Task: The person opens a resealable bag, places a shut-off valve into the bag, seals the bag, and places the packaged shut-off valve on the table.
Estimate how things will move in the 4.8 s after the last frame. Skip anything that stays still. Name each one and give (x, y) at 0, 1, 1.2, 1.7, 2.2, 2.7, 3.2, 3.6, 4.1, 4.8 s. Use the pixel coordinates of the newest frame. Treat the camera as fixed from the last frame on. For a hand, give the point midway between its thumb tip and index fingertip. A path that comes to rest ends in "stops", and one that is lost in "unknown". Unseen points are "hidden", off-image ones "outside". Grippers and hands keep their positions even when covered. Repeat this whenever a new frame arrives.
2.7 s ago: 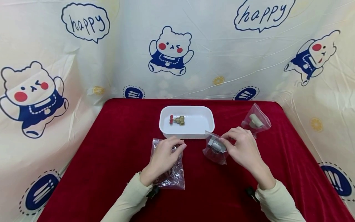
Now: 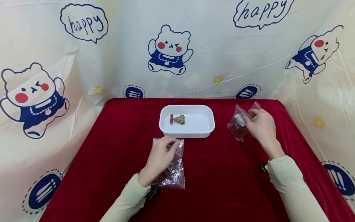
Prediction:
clear resealable plastic bag: (170, 167) (170, 167) (170, 167) (166, 164) (167, 164) (173, 166) (181, 169) (185, 172) (190, 174) (191, 178)
left hand: (174, 142) (147, 149) (146, 151) (150, 153) (153, 154) (160, 154) (167, 156) (172, 158) (178, 161) (179, 161)
right hand: (241, 114) (216, 140) (209, 148) (199, 154) (200, 153) (201, 152) (199, 150) (199, 148) (200, 153) (201, 158)

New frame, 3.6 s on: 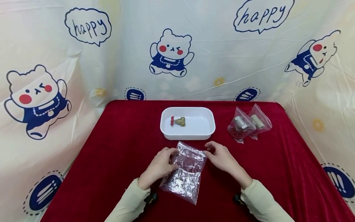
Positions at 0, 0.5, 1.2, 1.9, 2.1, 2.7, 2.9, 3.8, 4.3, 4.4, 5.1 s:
clear resealable plastic bag: (186, 173) (191, 175) (192, 178) (195, 165) (198, 160) (197, 163) stops
left hand: (173, 160) (179, 163) (180, 163) (182, 155) (187, 151) (193, 149) (191, 150) (193, 152) (191, 155) (190, 155) (189, 157)
right hand: (200, 150) (201, 155) (202, 159) (207, 150) (208, 149) (193, 158) (192, 158) (192, 154) (191, 156) stops

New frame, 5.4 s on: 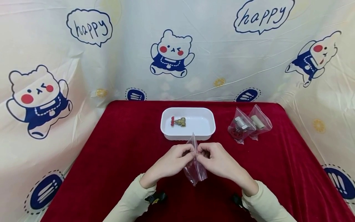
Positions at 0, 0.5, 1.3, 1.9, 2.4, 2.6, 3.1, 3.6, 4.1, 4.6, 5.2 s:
clear resealable plastic bag: (195, 163) (194, 160) (193, 161) (194, 162) (196, 164) (197, 164) (197, 161) (197, 161) (199, 159) (199, 153) (199, 150)
left hand: (190, 157) (188, 156) (185, 155) (186, 153) (186, 153) (184, 153) (181, 153) (178, 153) (189, 161) (186, 157) (178, 153)
right hand: (192, 158) (191, 156) (190, 154) (192, 153) (192, 152) (192, 151) (197, 151) (201, 150) (196, 149) (197, 147) (203, 145)

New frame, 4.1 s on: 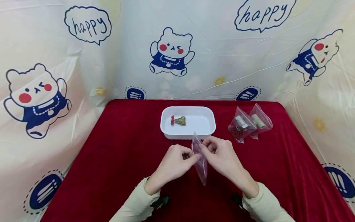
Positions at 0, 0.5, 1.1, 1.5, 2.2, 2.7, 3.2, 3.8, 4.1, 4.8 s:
clear resealable plastic bag: (200, 158) (199, 153) (199, 149) (202, 148) (196, 147) (196, 146) (192, 147) (197, 145) (194, 148) (191, 150)
left hand: (189, 161) (186, 156) (178, 153) (191, 146) (194, 141) (194, 143) (190, 143) (184, 152) (186, 151) (186, 150)
right hand: (196, 148) (197, 146) (203, 144) (202, 146) (199, 143) (199, 144) (191, 166) (198, 157) (194, 161) (192, 164)

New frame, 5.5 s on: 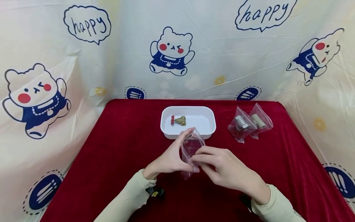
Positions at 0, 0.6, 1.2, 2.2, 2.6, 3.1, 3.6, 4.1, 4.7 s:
right hand: (190, 165) (200, 126) (189, 105) (174, 120) (177, 124) (182, 124) (183, 124) (184, 125) (181, 122)

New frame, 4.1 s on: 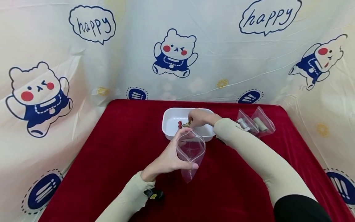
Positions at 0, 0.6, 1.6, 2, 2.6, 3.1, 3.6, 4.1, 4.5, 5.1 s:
brass shut-off valve with red handwheel: (185, 125) (186, 122) (189, 119) (191, 117) (191, 116) (194, 114) (197, 112) (199, 114) (198, 121) (195, 130)
left hand: (190, 146) (191, 145) (190, 143) (190, 143) (190, 142) (191, 143) (191, 142) (192, 141) stops
right hand: (186, 126) (183, 124) (185, 120) (186, 117) (186, 116) (189, 114) (192, 113) (195, 114) (192, 121) (189, 130)

